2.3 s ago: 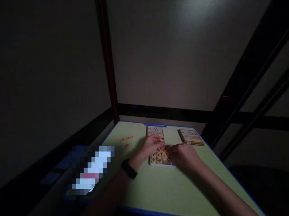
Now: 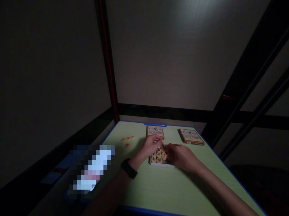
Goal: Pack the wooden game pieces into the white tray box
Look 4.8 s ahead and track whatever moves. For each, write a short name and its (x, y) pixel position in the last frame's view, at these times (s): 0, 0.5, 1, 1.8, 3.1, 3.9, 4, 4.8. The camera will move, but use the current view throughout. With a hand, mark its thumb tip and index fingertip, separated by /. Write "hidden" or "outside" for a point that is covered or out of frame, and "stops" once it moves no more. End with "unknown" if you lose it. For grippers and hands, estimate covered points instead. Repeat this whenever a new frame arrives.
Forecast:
bunch of round wooden game pieces: (127, 139) (128, 138) (125, 138) hidden hidden (164, 141) stops
left hand: (161, 141)/(163, 140) (125, 136)/(128, 134) (121, 140)/(124, 140) (132, 136)/(131, 135) (171, 143)/(166, 138) (163, 137)/(158, 137) (164, 137)/(159, 138) (167, 137)/(162, 139)
right hand: (170, 155)/(169, 154) (171, 146)/(171, 148) (169, 147)/(170, 149) (169, 148)/(170, 150) (169, 144)/(165, 137) (168, 142)/(164, 137) (168, 143)/(164, 138) (169, 145)/(163, 139)

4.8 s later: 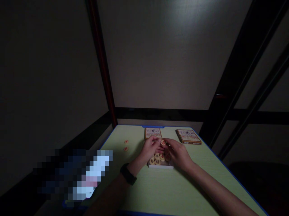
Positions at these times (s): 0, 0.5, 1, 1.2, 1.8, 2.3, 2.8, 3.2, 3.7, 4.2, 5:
bunch of round wooden game pieces: (163, 143) (163, 142) (164, 143) (165, 143) (164, 144) (167, 158) (168, 160) (168, 161) (169, 160) stops
left hand: (163, 139)/(160, 141) (164, 141)/(164, 142) (166, 142)/(163, 143) (164, 139)/(164, 142) (163, 142)/(163, 141) (157, 136)/(156, 140) (162, 152)/(163, 157) (163, 154)/(164, 160) (164, 155)/(164, 159) (164, 155)/(164, 159) (163, 158)/(164, 162)
right hand: (166, 146)/(160, 141) (166, 146)/(161, 139) (165, 146)/(161, 142) (165, 145)/(162, 141) (165, 145)/(163, 141) (168, 160)/(162, 161) (175, 162)/(167, 164) (174, 162)/(168, 165) (176, 161)/(170, 162) (176, 164)/(171, 164) (175, 168)/(171, 166)

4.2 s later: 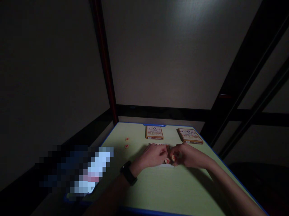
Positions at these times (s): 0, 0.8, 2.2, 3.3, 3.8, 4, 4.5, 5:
left hand: (165, 153)/(165, 157) (164, 156)/(165, 160) (164, 158)/(163, 161) (166, 157)/(164, 161) (135, 140)/(131, 138) (131, 149)/(128, 145) (126, 135)/(127, 135) (127, 138)/(129, 138)
right hand: (177, 163)/(172, 162) (176, 166)/(172, 164) (170, 168)/(167, 165) (169, 174)/(167, 167) (168, 173)/(165, 165) (168, 172)/(166, 166) (170, 171)/(166, 163) (170, 168)/(165, 162)

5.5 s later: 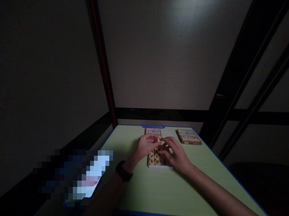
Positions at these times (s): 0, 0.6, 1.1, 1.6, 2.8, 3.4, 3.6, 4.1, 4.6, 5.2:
round wooden game piece: (159, 140) (162, 143) (163, 147) (162, 160) (164, 161) (168, 162) stops
round wooden game piece: (139, 141) (159, 142) (155, 138) (156, 138) hidden (163, 159) (163, 161) stops
left hand: (161, 144)/(157, 138) (163, 146)/(159, 141) (159, 139)/(155, 138) (160, 139)/(155, 139) (163, 147)/(158, 142) (167, 168)/(164, 160) (167, 171)/(165, 162) (155, 143)/(154, 147) (150, 144)/(149, 144) (150, 143)/(150, 145)
right hand: (162, 149)/(160, 140) (166, 145)/(161, 140) (164, 148)/(161, 148) (159, 167)/(159, 163) (167, 172)/(162, 163) (172, 169)/(167, 163) (172, 168)/(166, 163) (172, 170)/(168, 164) (169, 150)/(170, 150) (176, 139)/(173, 138)

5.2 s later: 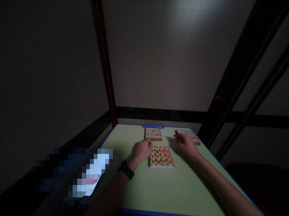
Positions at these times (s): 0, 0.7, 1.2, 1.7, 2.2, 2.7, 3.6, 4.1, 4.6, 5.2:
printed box lid: (153, 134) (154, 133) (157, 133) (160, 142) (160, 144) (161, 155) (161, 157) (161, 155) (163, 152) (185, 133)
left hand: (150, 142)/(150, 145) (148, 138)/(151, 132) (150, 138)/(153, 133) (149, 142)/(151, 137) (146, 144)/(150, 142) (151, 158)/(155, 159) (154, 166)/(155, 147) (154, 167)/(154, 146) (156, 160)/(155, 142) (182, 135)/(180, 135)
right hand: (175, 139)/(172, 138) (162, 134)/(163, 130) (164, 136)/(162, 133) (171, 147)/(165, 142) (173, 148)/(165, 143) (176, 163)/(168, 157) (168, 158)/(172, 163) (166, 154)/(167, 152) (170, 153)/(170, 148) (191, 134)/(192, 134)

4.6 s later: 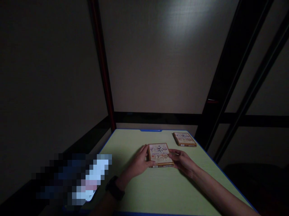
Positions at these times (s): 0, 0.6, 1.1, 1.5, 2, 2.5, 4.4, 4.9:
printed box lid: (160, 155) (181, 136) (183, 137) (181, 138) (159, 149) stops
closed printed game box: (184, 139) (184, 139) (184, 139) (183, 143) (161, 158) (158, 161) stops
left hand: (155, 164)/(153, 146) (179, 137)/(177, 138) (180, 141)/(180, 139) unknown
right hand: (167, 155)/(167, 151) (188, 136)/(188, 136) (193, 136)/(192, 137) (187, 138)/(186, 138) (166, 149)/(162, 146) (162, 160)/(162, 142) (161, 163)/(159, 149) (169, 159)/(167, 151)

